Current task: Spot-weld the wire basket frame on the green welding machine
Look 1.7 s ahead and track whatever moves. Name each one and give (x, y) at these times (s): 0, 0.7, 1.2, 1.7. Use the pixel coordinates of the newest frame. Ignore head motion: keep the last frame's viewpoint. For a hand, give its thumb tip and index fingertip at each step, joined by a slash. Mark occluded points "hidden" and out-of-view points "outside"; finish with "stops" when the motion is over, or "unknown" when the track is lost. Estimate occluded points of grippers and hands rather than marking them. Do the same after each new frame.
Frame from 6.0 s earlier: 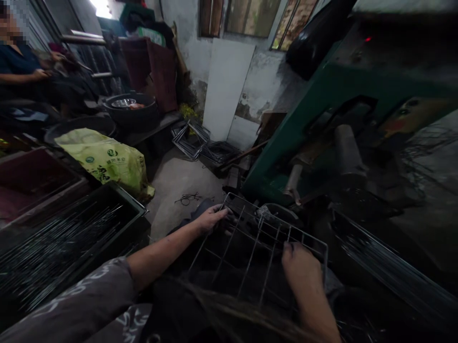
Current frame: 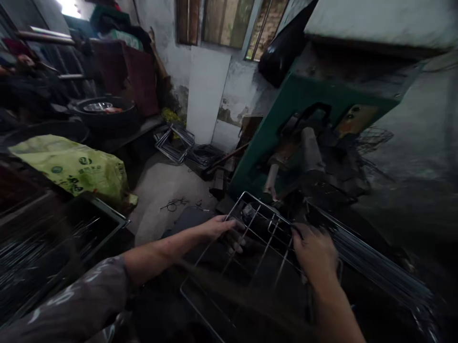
wire basket grid frame: (254, 267) (258, 266) (258, 266) (264, 255)
left hand: (237, 221)/(242, 228) (235, 223)/(237, 226) (234, 221)/(239, 220) (238, 212)/(243, 211)
right hand: (294, 228)/(291, 225) (294, 227)/(293, 225) (288, 227)/(286, 227) (291, 215)/(289, 216)

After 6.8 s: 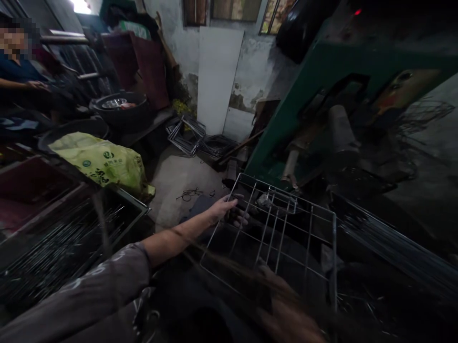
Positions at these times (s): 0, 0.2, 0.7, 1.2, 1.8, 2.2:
wire basket grid frame: (273, 246) (273, 245) (280, 235) (290, 221) (291, 221) (289, 209)
left hand: (238, 200)/(242, 197) (239, 199)/(241, 196) (246, 190)/(250, 188) (254, 179)/(259, 178) (255, 179)/(258, 178) (252, 169)/(256, 168)
right hand: (264, 306)/(259, 266) (266, 305)/(258, 272) (268, 293)/(261, 264) (274, 272)/(271, 247) (277, 271)/(271, 245) (290, 257)/(287, 231)

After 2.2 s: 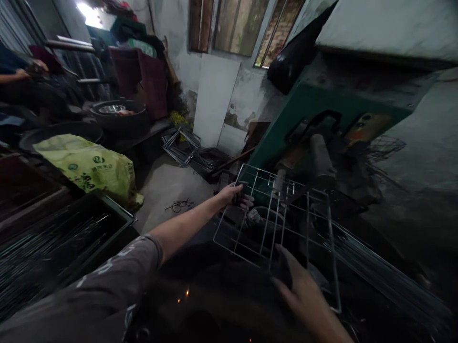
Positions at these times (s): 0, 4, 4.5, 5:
bunch of thin metal rods: hidden (248, 188) (241, 218) (250, 216)
left hand: (244, 185)/(248, 184) (219, 192)/(213, 189) (212, 213)/(206, 213) (221, 213)/(214, 213)

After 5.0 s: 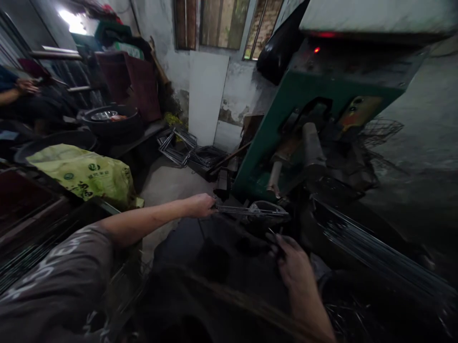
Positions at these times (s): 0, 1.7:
bunch of thin metal rods: (246, 211) (259, 199)
left hand: (217, 210)/(210, 210) (229, 202)/(223, 202)
right hand: (278, 237)/(277, 239) (274, 201)/(278, 204)

